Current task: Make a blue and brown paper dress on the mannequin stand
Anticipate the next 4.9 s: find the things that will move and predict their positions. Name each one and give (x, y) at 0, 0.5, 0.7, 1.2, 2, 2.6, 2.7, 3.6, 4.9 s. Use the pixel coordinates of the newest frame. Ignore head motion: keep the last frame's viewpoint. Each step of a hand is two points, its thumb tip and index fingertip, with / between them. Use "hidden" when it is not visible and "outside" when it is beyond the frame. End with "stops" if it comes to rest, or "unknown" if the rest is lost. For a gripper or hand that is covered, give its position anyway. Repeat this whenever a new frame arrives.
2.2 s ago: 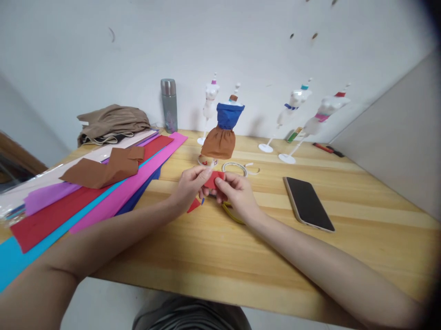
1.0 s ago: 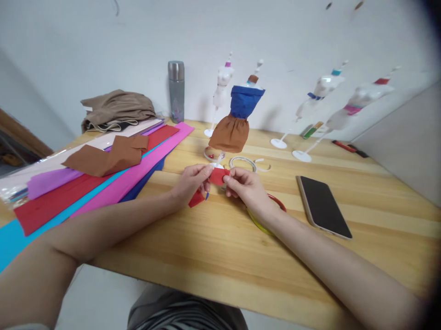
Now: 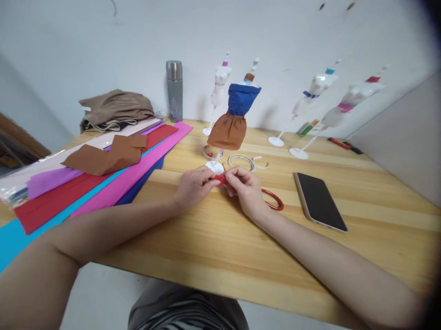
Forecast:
left hand: (216, 181)/(212, 186) (215, 179)/(216, 183) (212, 176)/(214, 180) (208, 174)/(217, 175) (221, 178)/(220, 175) (217, 174)/(215, 171) (216, 175)/(215, 172) (216, 177)/(217, 177) (221, 180)/(218, 181)
right hand: (223, 172)/(228, 182) (223, 172)/(225, 176) (228, 168)/(231, 175) (229, 168)/(232, 172) (228, 173)/(232, 174) (234, 169)/(236, 159) (233, 169)/(234, 160) (221, 177)/(218, 181) (215, 179)/(227, 185)

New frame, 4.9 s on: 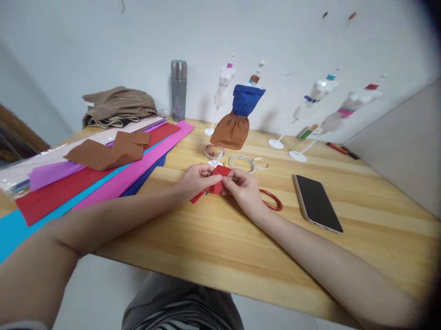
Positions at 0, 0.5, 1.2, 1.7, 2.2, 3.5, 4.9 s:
irregular red paper strip: (216, 180) (219, 174) (221, 170) (210, 191) (203, 197) (194, 180) hidden
folded red paper square: hidden (194, 193) (194, 193) (189, 171) (200, 164) (220, 176) (240, 164)
left hand: (222, 178)/(220, 180) (215, 161)/(213, 173) (189, 191)/(186, 185) (188, 174)/(192, 168) (198, 168)/(203, 158) (189, 174)/(192, 176) (209, 156)/(213, 158)
right hand: (217, 177)/(228, 184) (220, 173)/(228, 181) (222, 173)/(227, 183) (214, 187)/(211, 194) (208, 195)/(215, 205) (218, 178)/(225, 183) (231, 166)/(230, 158)

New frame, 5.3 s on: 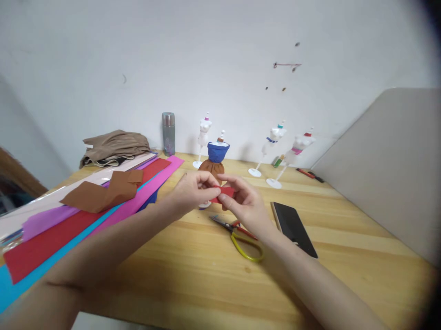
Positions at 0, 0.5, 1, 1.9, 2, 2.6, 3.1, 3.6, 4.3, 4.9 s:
folded red paper square: (224, 194) (224, 193) (226, 200) (232, 212) (231, 212) (229, 205) (229, 204) (230, 200) (227, 191) (225, 187)
left hand: (221, 193)/(216, 193) (221, 192)/(217, 192) (224, 202)/(220, 204) (233, 215)/(228, 216) (233, 214)/(229, 215) (232, 209)/(227, 211) (228, 207)/(224, 211) (231, 196)/(229, 204) (232, 197)/(229, 198) (228, 195)/(223, 194)
right hand: (217, 193)/(216, 177) (219, 188)/(230, 194) (220, 200)/(234, 202) (232, 209)/(242, 213) (231, 208)/(240, 211) (230, 203)/(239, 204) (232, 205)/(240, 206) (229, 194)/(238, 196) (226, 191)/(234, 191) (227, 185)/(233, 186)

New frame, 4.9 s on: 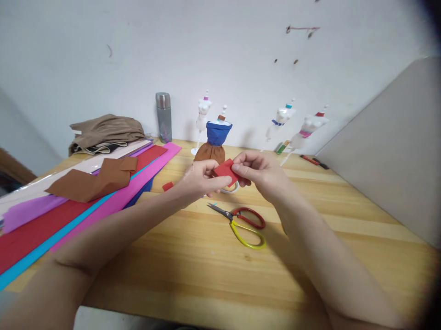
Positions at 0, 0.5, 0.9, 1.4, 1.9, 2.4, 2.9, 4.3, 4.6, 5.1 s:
folded red paper square: (225, 172) (223, 173) (222, 175) (225, 169) (226, 165) (221, 170) (220, 171) (218, 165) (223, 162) (228, 165)
left hand: (229, 181)/(223, 179) (224, 176)/(219, 175) (227, 182)/(223, 179) (230, 178)/(223, 177) (226, 160)/(220, 178) (229, 155)/(224, 179) (210, 137)/(226, 175) (215, 154)/(209, 166) (221, 159)/(216, 170) (222, 164)/(221, 173)
right hand: (227, 169)/(235, 170) (223, 171)/(230, 168) (223, 171)/(231, 169) (227, 167)/(234, 169) (228, 161)/(235, 165) (228, 165)/(227, 169) (231, 166)/(222, 170) (227, 182)/(217, 187) (232, 169)/(225, 169) (224, 168)/(226, 148)

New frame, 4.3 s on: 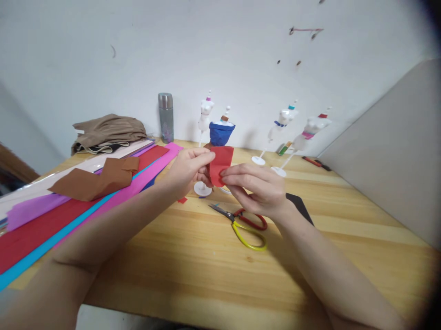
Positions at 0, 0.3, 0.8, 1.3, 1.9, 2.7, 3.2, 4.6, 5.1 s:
scissors with red and yellow handles: (240, 223) (240, 223) (240, 223) (240, 223) (240, 223) (230, 225) (208, 229) (228, 204) (227, 203)
folded red paper square: (220, 165) (226, 163) (231, 166) (229, 169) (226, 173) (222, 181) (205, 199) (204, 200) (207, 205)
left hand: (218, 155)/(211, 166) (223, 159)/(219, 171) (225, 165)/(224, 174) (236, 174)/(227, 178) (228, 177)/(225, 182) (223, 186)/(219, 193) (204, 199)/(203, 200) (204, 204)/(201, 210) (213, 216)/(208, 210)
right hand: (230, 182)/(220, 188) (235, 170)/(228, 170) (227, 169)/(229, 149) (224, 168)/(233, 170) (239, 161)/(241, 167) (240, 229)/(228, 218) (214, 233)/(199, 222) (212, 210)/(217, 200) (208, 210)/(216, 201)

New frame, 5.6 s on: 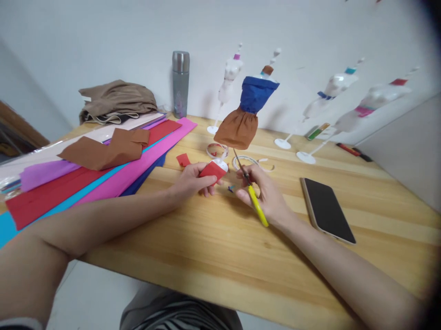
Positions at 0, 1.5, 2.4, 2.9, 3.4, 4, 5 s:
scissors with red and yellow handles: (250, 188) (238, 195) stops
right hand: (232, 190)/(239, 180) (223, 197)/(233, 194) (223, 196)/(239, 197) (223, 195)/(238, 199) (223, 193)/(239, 199) (222, 197)/(235, 195) (223, 197)/(233, 194)

